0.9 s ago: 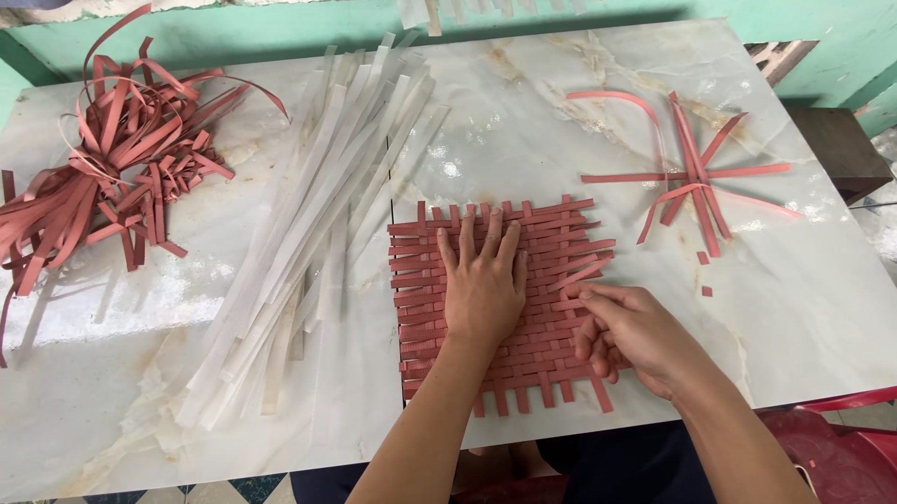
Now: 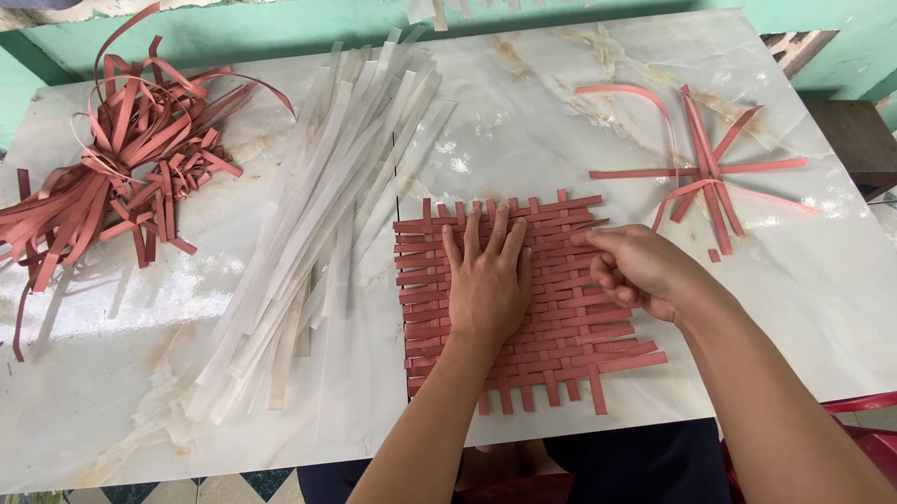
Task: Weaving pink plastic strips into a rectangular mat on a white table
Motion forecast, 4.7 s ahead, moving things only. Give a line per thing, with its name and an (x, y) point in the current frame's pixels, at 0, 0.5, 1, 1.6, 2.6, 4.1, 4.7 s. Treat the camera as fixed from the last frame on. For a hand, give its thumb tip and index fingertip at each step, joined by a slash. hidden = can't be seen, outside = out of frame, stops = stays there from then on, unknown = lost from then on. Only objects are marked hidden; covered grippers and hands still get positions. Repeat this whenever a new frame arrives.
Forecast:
right hand: (590, 233)/(577, 245) (583, 237)/(567, 248) (593, 268)/(582, 276) (585, 251)/(580, 249) (582, 352)/(567, 324) (609, 421)/(587, 364) (603, 411)/(587, 354)

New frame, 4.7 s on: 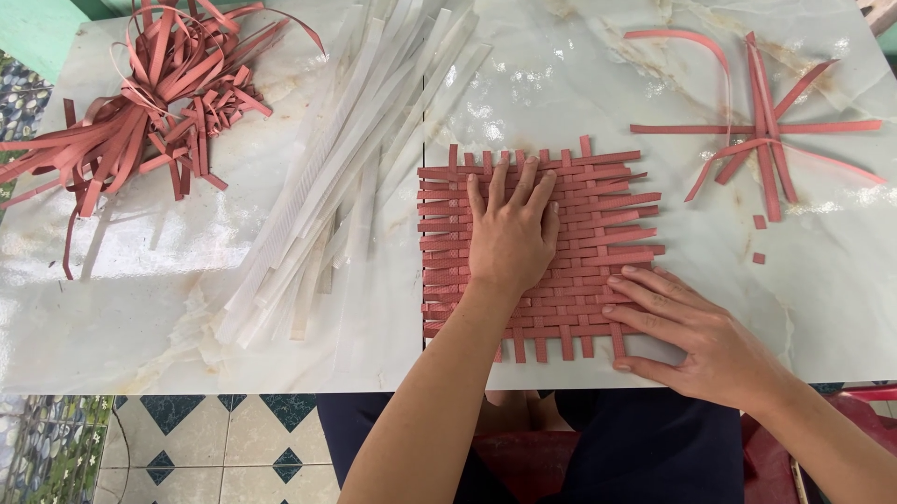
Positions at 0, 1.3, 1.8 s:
right hand: (616, 365)/(604, 307) (613, 252)/(614, 235) (612, 262)/(618, 222)

